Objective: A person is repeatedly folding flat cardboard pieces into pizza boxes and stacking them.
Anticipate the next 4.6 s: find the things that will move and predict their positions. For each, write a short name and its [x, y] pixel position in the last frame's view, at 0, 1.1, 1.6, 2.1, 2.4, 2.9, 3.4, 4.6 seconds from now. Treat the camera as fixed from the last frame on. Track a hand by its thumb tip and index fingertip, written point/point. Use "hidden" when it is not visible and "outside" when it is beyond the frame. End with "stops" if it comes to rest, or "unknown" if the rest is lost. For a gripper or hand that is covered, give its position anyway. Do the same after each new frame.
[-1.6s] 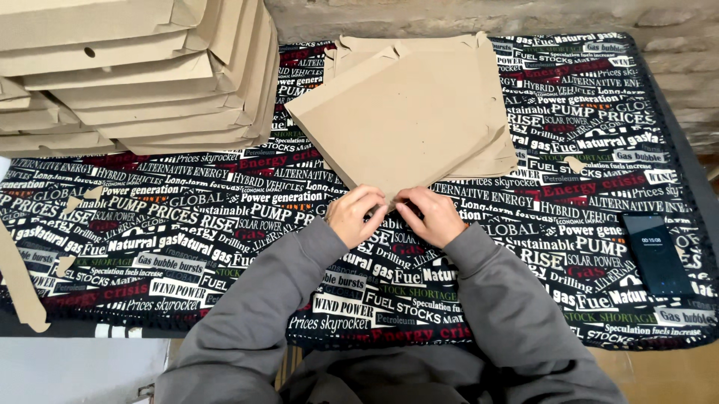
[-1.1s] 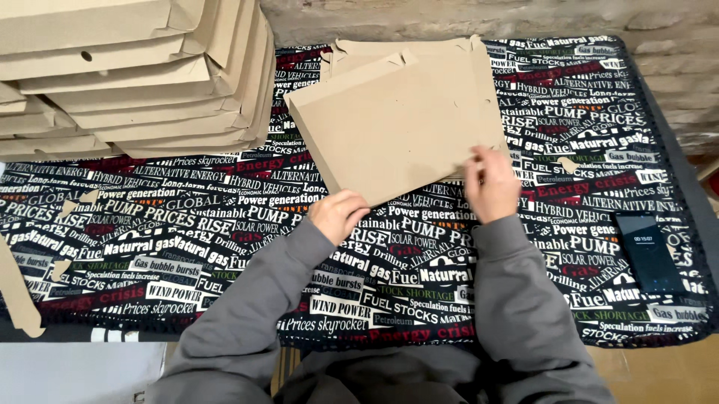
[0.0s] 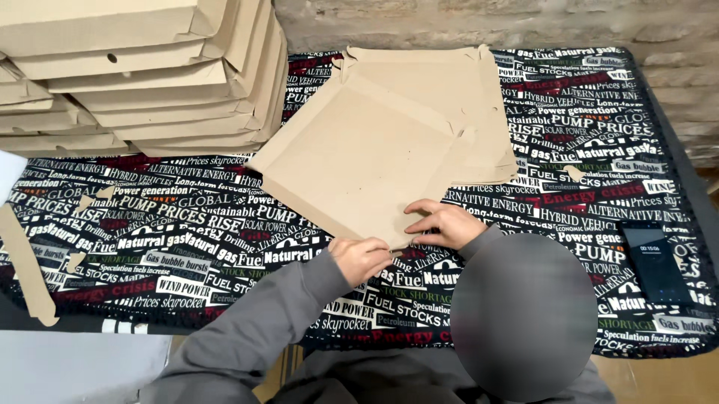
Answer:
cardboard pizza box lid: [357, 163] [364, 163] [407, 212] [368, 177] [363, 174] [356, 168] [354, 163] [378, 185]
left hand: [390, 263]/[388, 260] [379, 256]/[371, 255] [334, 292]/[328, 289] [285, 199]/[284, 185] [380, 279]/[380, 254] [381, 265]/[371, 268] [386, 253]/[377, 248] [339, 272]/[337, 273]
right hand: [413, 243]/[405, 232] [432, 190]/[431, 182] [473, 200]/[482, 199] [451, 206]/[445, 187] [411, 260]/[397, 239] [400, 242]/[404, 244] [394, 242]/[386, 235] [505, 166]/[494, 173]

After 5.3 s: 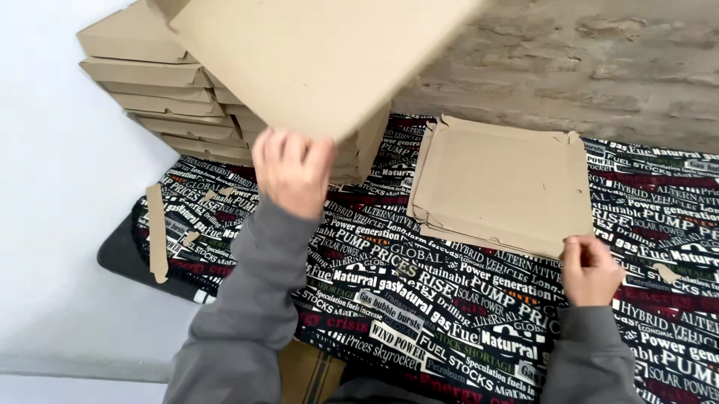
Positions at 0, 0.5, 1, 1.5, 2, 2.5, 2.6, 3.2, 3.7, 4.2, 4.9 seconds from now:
cardboard pizza box lid: [320, 39] [284, 34] [320, 63] stops
cardboard pizza box base: [503, 185] [503, 185] [503, 185] [537, 171] [541, 167] [554, 168] [559, 167] [549, 181] [576, 167] [556, 169] [512, 170]
left hand: [340, 142]/[324, 146] [345, 68]/[329, 46] [445, 225]/[443, 214] [449, 227]/[447, 220] [449, 210]/[449, 212] [444, 208]/[444, 211] [436, 204]/[433, 206] [406, 226]/[420, 212] [457, 260]/[454, 259] [456, 269]/[451, 251] [388, 218]/[394, 208]
right hand: [574, 239]/[565, 243] [527, 247]/[529, 245] [522, 252]/[524, 246] [539, 251]/[541, 245] [543, 252]/[550, 239] [600, 263]/[601, 236] [587, 260]/[578, 235] [493, 264]/[492, 260] [484, 260]/[491, 258] [473, 267]/[472, 262] [528, 263]/[524, 245]

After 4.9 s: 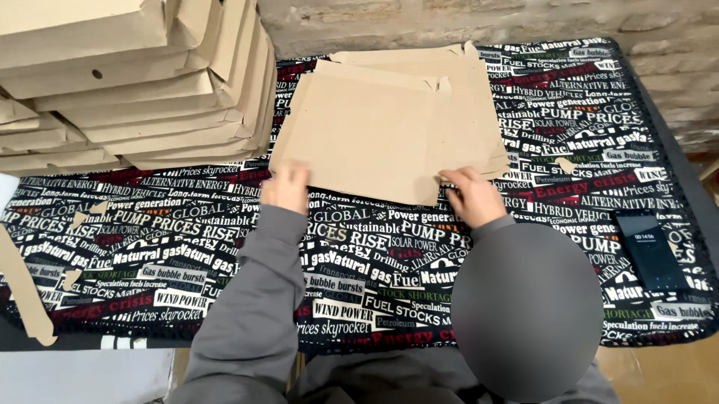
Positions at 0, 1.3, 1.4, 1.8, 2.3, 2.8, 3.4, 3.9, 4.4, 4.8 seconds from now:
cardboard pizza box base: [362, 135] [369, 140] [370, 140] [368, 150] [396, 173] [397, 168] [393, 168] [395, 170] [393, 142] [386, 145]
left hand: [302, 187]/[304, 174] [392, 224]/[378, 229] [392, 224]/[376, 230] [392, 241]/[376, 244] [404, 274]/[387, 273] [405, 272]/[388, 270] [404, 273]/[388, 270] [406, 273]/[389, 265] [342, 208]/[338, 196] [279, 105]/[255, 77]
right hand: [449, 193]/[441, 176] [398, 212]/[393, 208] [397, 214]/[391, 209] [449, 168]/[458, 154] [497, 167]/[512, 158] [515, 151]/[512, 145] [509, 148]/[497, 143] [511, 149]/[502, 140] [482, 173]/[486, 164] [474, 168]/[481, 175]

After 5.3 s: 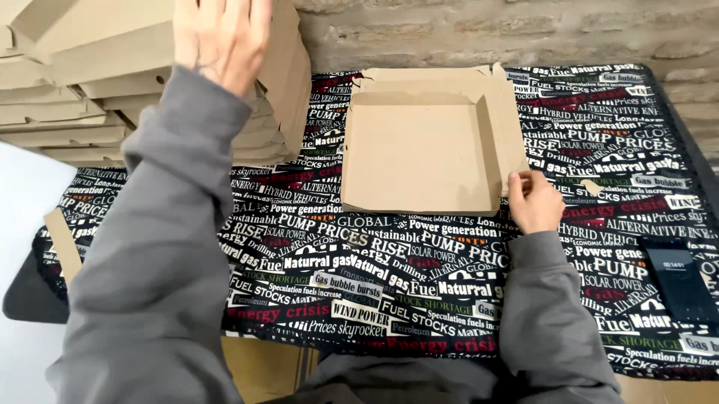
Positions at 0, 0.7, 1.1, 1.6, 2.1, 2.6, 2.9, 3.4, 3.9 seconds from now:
cardboard pizza box lid: [146, 25] [466, 90] [457, 107] [417, 148] [421, 143] [430, 110] [392, 143] [377, 163] [383, 185]
cardboard pizza box base: [420, 154] [431, 205] [431, 205] hidden hidden hidden hidden hidden hidden
left hand: [234, 8]/outside [350, 130]/[331, 113] [390, 172]/[359, 156] [355, 190]/[325, 177] [355, 187]/[332, 179] [361, 198]/[324, 159] [302, 144]/[285, 117] [281, 118]/[279, 107] [273, 119]/[290, 124]
right hand: [514, 173]/[518, 178] [559, 170]/[546, 149] [531, 167]/[536, 150] [486, 176]/[507, 173] [489, 172]/[505, 166] [514, 168]/[526, 148] [498, 176]/[502, 157] [481, 182]/[478, 163] [465, 191]/[467, 163]

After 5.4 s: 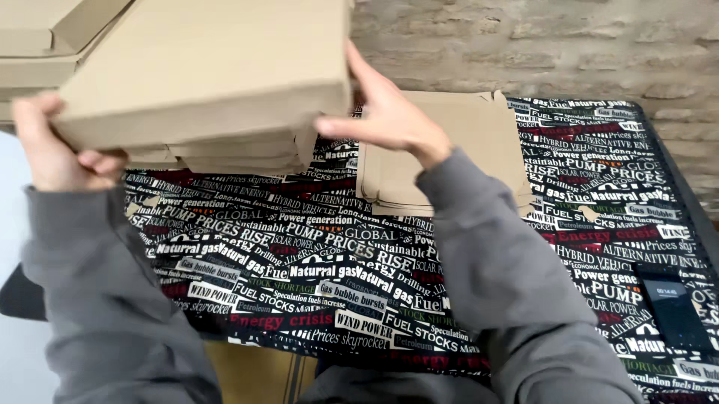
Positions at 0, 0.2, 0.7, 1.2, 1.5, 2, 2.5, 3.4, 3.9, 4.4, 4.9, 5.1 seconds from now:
cardboard pizza box lid: [208, 62] [164, 45] [173, 41] [192, 29] [174, 27] [171, 33] [228, 50] stops
cardboard pizza box blank with holes: [461, 135] [461, 135] [461, 135] [461, 135] [461, 135] [461, 135] [461, 135] [449, 148] [443, 151] stops
left hand: [53, 91]/[97, 92] outside/[45, 63] [216, 65]/[170, 39] [212, 49]/[177, 18] [267, 49]/[219, 7] [257, 38]/[254, 19] [275, 21]/outside [362, 200]/[370, 187] [368, 201]/[373, 198] [382, 203]/[384, 200] [385, 210]/[388, 197] [379, 206]/[380, 201]
right hand: [316, 126]/[323, 30] [245, 85]/[292, 19] [254, 87]/[285, 34] [402, 157]/[412, 126] [437, 193]/[444, 168] [436, 212]/[440, 193] [435, 215]/[439, 196] [452, 196]/[452, 197] [454, 200]/[455, 202] [446, 206]/[447, 208] stops

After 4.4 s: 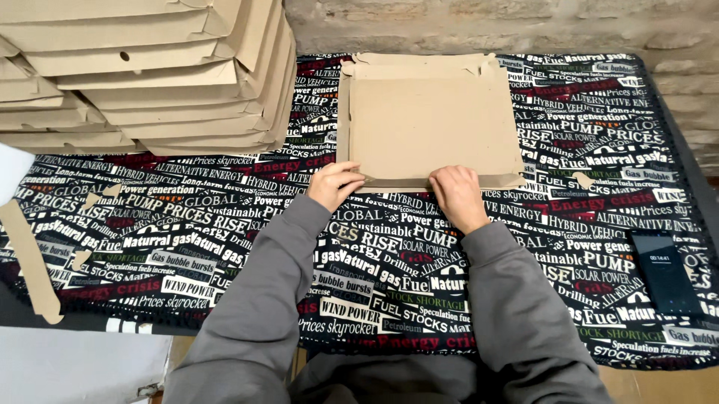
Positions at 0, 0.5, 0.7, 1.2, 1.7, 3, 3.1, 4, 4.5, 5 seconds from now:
cardboard pizza box blank with holes: [425, 126] [424, 126] [424, 126] [379, 121] [400, 128] [403, 128] [403, 128] [385, 119] [358, 122] [373, 126]
left hand: [363, 180]/[366, 176] [367, 186]/[369, 172] [361, 182]/[361, 177] [324, 164]/[323, 151] [365, 197]/[355, 175] [388, 207]/[381, 207] [388, 207]/[382, 207] [308, 177]/[308, 169] [379, 198]/[382, 186] [390, 208]/[369, 186]
right hand: [431, 179]/[432, 181] [430, 181]/[431, 182] [430, 181]/[430, 178] [425, 191]/[421, 184] [398, 218]/[397, 200] [401, 199]/[402, 201] [404, 195]/[404, 197] [467, 157]/[471, 149] [440, 184]/[436, 171] [429, 192]/[425, 185]

